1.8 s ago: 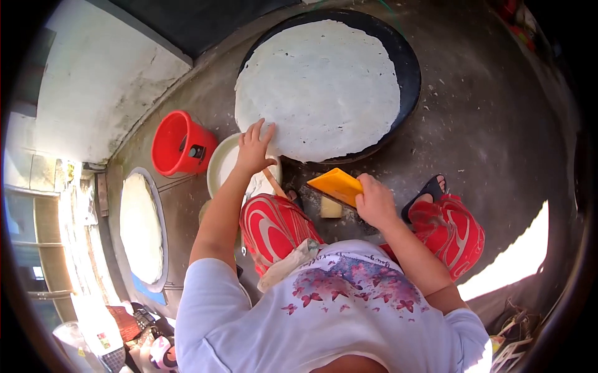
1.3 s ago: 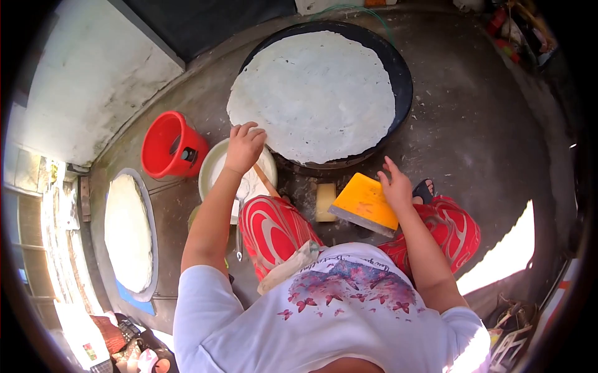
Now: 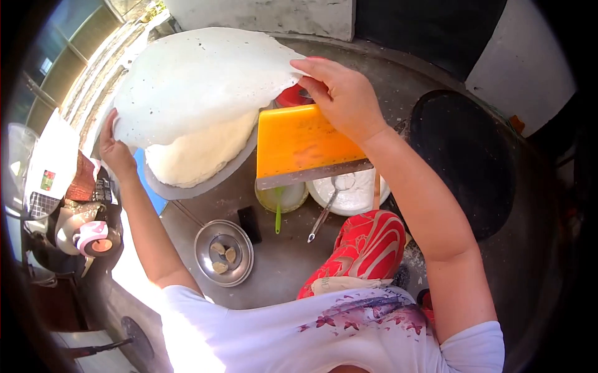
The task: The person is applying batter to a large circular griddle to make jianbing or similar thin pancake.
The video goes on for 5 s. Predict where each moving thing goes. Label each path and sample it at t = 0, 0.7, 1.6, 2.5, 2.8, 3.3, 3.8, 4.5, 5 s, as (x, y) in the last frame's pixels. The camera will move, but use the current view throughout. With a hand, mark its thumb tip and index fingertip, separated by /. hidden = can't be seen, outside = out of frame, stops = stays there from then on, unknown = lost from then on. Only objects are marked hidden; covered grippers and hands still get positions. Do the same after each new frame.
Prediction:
large thin round pancake: (204, 84) (204, 126) (208, 129) stops
orange scraper with metal edge: (313, 145) (405, 163) (205, 128) (202, 135) stops
long wooden spreader stick: (377, 186) (377, 186) (377, 186) (377, 186) (377, 186) (381, 170) (332, 178) (308, 180) (311, 175)
green plastic spatula: (278, 209) (278, 209) (278, 209) (278, 209) (278, 209) (279, 201) (279, 194) (277, 194) (274, 197)
left hand: (125, 130)/(120, 110) (180, 185)/(181, 175) (200, 140)/(202, 139) (222, 153)/(220, 155) (225, 149)/(224, 152) (295, 193)/(296, 178) (284, 215)/(277, 212) (279, 212)/(280, 214) (274, 215)/(271, 215)
right hand: (314, 82)/(304, 64) (420, 133)/(418, 138) (380, 172)/(377, 171) (389, 214)/(385, 214) (387, 217)/(383, 217) (378, 210)/(381, 210) (357, 187)/(352, 184) (338, 186)/(329, 183) (344, 180)/(333, 178)

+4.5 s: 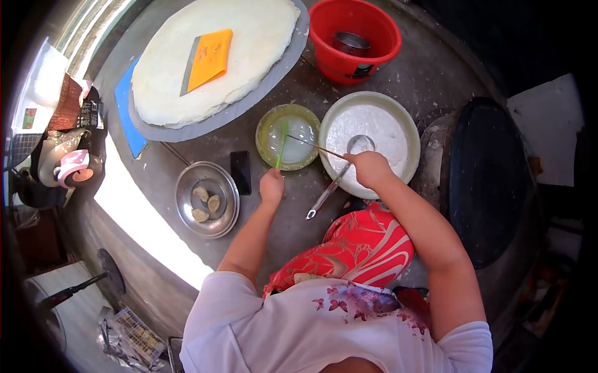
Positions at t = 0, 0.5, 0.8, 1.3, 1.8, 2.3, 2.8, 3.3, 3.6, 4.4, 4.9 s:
long wooden spreader stick: (327, 151) (334, 149) (330, 146) (330, 158) (337, 163) (336, 166) (327, 164) (326, 156) (331, 157) (433, 207) (448, 233)
green plastic spatula: (281, 149) (278, 151) (276, 153) (282, 152) (284, 153) (288, 165) (302, 174) (291, 171) (284, 164) (300, 164) (300, 164)
metal ladle: (339, 175) (339, 175) (339, 175) (339, 175) (339, 175) (339, 175) (339, 175) (339, 175) (339, 175) (347, 171) (348, 146)
left hand: (280, 171)/(279, 172) (272, 173)/(269, 171) (271, 181)/(266, 175) (279, 172)/(279, 172) (282, 168)/(288, 169) (288, 181)/(293, 182) (287, 203)/(289, 202) (284, 202)/(286, 206) (283, 187)/(282, 188) (344, 179)/(347, 190) (337, 176)/(333, 173)
right hand: (360, 167)/(348, 159) (371, 167)/(357, 157) (357, 161)/(346, 151) (351, 168)/(344, 169) (356, 172)/(353, 178) (360, 178)/(358, 179) (348, 170)/(342, 175) (353, 166)/(343, 159) (364, 170)/(360, 161) (436, 264)/(440, 253) (434, 284)/(441, 274)

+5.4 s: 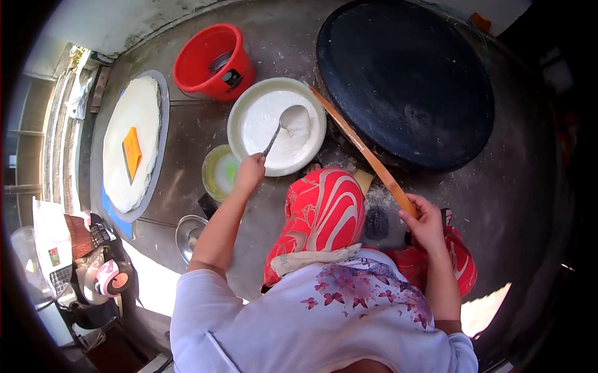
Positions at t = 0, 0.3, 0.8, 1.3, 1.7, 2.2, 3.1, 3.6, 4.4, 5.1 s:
long wooden spreader stick: (366, 152) (365, 149) (364, 149) (362, 153) (354, 148) (362, 130) (371, 140) (404, 110) (385, 84) (388, 56)
metal ladle: (275, 138) (268, 150) (258, 142) (266, 152) (283, 160) (242, 153) (231, 145) (300, 46) (330, 61) (326, 5)
left hand: (264, 161)/(263, 163) (256, 173)/(257, 175) (255, 166)/(261, 167) (255, 176)/(252, 176) (276, 172)/(282, 175) (231, 186)/(243, 181) (222, 174)/(232, 166) (295, 61)/(302, 51) (336, 87)/(328, 73) (319, 13)/(333, 6)
right hand: (400, 212)/(405, 198) (399, 212)/(404, 197) (398, 214)/(402, 199) (396, 212)/(401, 196) (393, 211)/(397, 197) (406, 202)/(402, 198) (405, 211)/(406, 199) (429, 179)/(435, 157) (413, 133)/(413, 112) (420, 107)/(413, 85)

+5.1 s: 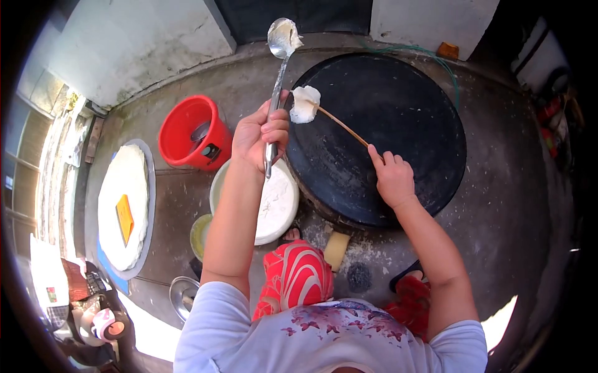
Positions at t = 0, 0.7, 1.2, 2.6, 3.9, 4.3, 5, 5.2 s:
long wooden spreader stick: (346, 128) (348, 114) (332, 110) (387, 87) (393, 93) (398, 110) (438, 135) (455, 124)
metal ladle: (277, 93) (249, 210) (255, 217) (258, 216) (256, 214) (256, 213) (242, 216) (235, 212)
left hand: (269, 106)/(282, 96) (245, 223)/(251, 215) (251, 229)/(257, 222) (251, 228)/(258, 222) (249, 226)/(257, 221) (249, 225)/(257, 220) (236, 225)/(243, 221) (230, 224)/(238, 217)
right hand: (381, 173)/(371, 153) (377, 160)/(373, 140) (370, 152)/(366, 132) (394, 132)/(398, 112) (401, 135)/(409, 118) (401, 160)/(409, 134) (441, 178)/(449, 164) (458, 167)/(459, 156)

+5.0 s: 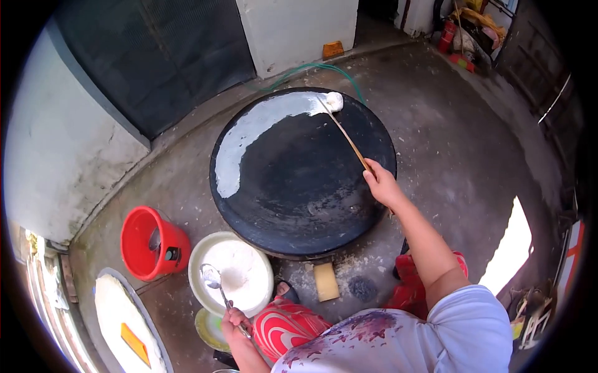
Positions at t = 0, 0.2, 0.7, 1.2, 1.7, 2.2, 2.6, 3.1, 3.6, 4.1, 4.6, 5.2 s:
long wooden spreader stick: (349, 139) (359, 118) (356, 132) (346, 135) (315, 150) (300, 162) (315, 164) (300, 180) (286, 205) (299, 247) (232, 230) (277, 265)
metal ladle: (225, 298) (216, 299) (228, 291) (225, 294) (222, 294) (223, 295) (223, 297) (221, 300) (220, 300) (218, 306) (214, 311) (210, 314)
left hand: (226, 309)/(229, 302) (218, 311)/(221, 302) (230, 307)/(234, 296) (226, 309)/(231, 300) (225, 310)/(231, 301) (225, 310)/(230, 301) (226, 311)/(228, 301) (226, 313)/(228, 304) (224, 313)/(226, 305) (221, 318)/(224, 309) (217, 321)/(218, 313) (214, 324)/(216, 316)
right hand: (371, 173)/(373, 157) (383, 153)/(378, 142) (374, 144)/(368, 138) (371, 158)/(368, 151) (336, 163)/(332, 157) (329, 174)/(325, 168) (347, 179)/(342, 172) (328, 191)/(324, 185) (326, 214)/(319, 207) (340, 270)/(333, 259) (260, 264)/(250, 239) (278, 289)/(279, 262)

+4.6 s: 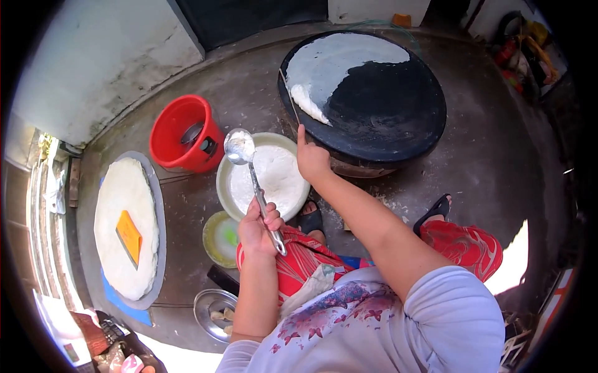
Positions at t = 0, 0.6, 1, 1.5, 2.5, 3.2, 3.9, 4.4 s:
long wooden spreader stick: (297, 117) (334, 158) (343, 165) (338, 164) (405, 175) (438, 152) (437, 156) (452, 122)
metal ladle: (256, 188) (250, 191) (251, 190) (254, 189) (268, 185) (279, 178) (290, 167) (296, 158)
left hand: (254, 202)/(259, 192) (249, 205)/(255, 195) (251, 204)/(258, 196) (253, 203)/(259, 194) (265, 196)/(271, 191) (272, 190)/(283, 185) (284, 178)/(296, 171) (290, 170)/(302, 163)
right hand: (312, 158)/(312, 130) (326, 187)/(336, 156) (334, 197)/(348, 166) (345, 198)/(350, 167) (404, 187)/(410, 166) (440, 179)/(439, 161) (452, 171)/(449, 157) (464, 141)/(459, 129)

